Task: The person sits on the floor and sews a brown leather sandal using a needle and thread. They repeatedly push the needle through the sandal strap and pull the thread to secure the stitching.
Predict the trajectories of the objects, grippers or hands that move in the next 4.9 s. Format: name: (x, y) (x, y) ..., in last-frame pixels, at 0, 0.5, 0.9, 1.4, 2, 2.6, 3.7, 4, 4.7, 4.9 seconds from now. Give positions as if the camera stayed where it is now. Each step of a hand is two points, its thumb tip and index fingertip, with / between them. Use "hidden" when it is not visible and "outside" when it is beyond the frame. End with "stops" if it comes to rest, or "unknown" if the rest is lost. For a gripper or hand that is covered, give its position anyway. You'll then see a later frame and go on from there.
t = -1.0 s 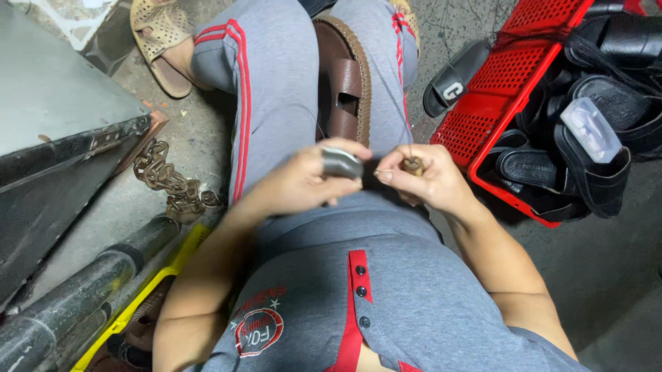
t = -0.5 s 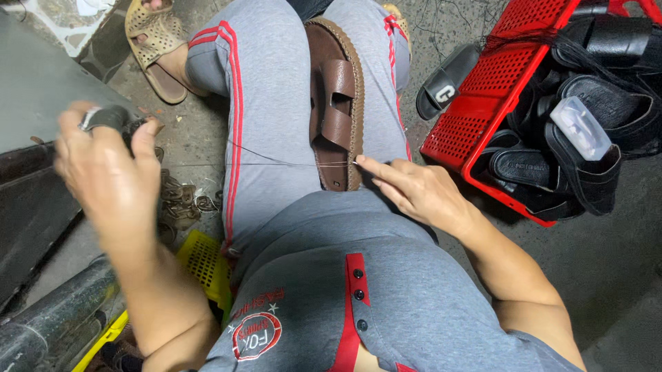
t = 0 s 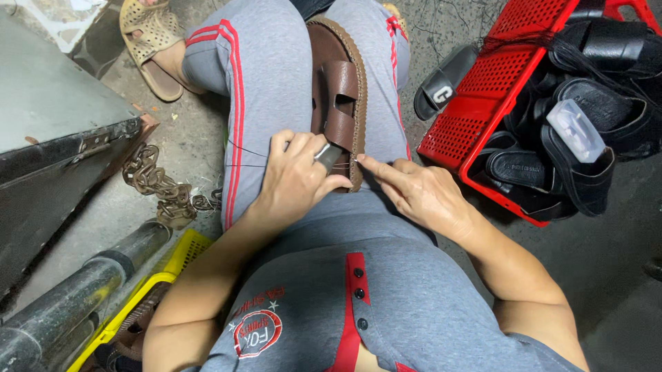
wooden-handled sewing awl: hidden hidden (349, 164) (352, 164) hidden hidden hidden hidden (409, 175) (377, 173)
black sewing thread: (253, 160) (257, 154) (256, 159) (257, 175) (375, 160) (377, 172) (389, 157) (394, 166) (368, 180) (331, 167)
left hand: (351, 180)/(324, 166) (357, 175)/(331, 160) (338, 182)/(319, 180) (328, 162)/(338, 164) (341, 168)/(331, 162) (336, 167)/(329, 168) (349, 177)/(335, 168) (369, 184)/(349, 188) (354, 178)/(341, 197) (308, 158)/(317, 170)
right hand: (383, 183)/(360, 162) (386, 175)/(360, 157) (373, 176)/(357, 163) (378, 174)/(362, 164) (451, 183)/(414, 158) (418, 175)/(414, 168) unknown

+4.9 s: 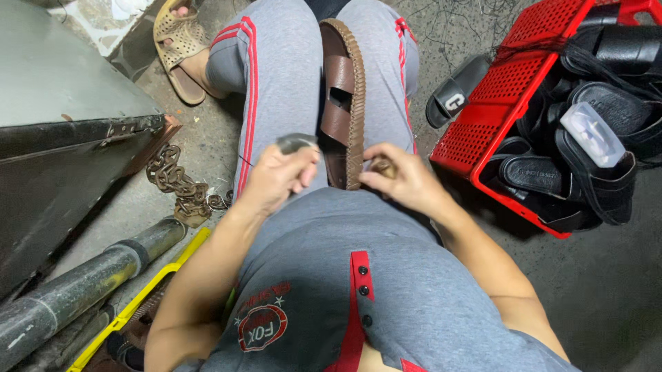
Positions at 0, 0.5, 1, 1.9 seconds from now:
brown leather sandal: (342, 103) (327, 104) (336, 106) (318, 127)
black sewing thread: (333, 155) (281, 152) (279, 151) (275, 152)
left hand: (312, 146)/(319, 157) (186, 142)/(144, 124) (343, 187)/(309, 189) (324, 202)/(298, 199)
right hand: (365, 176)/(366, 157) (344, 175)/(348, 158) (347, 169)/(343, 153) (352, 177)/(328, 159)

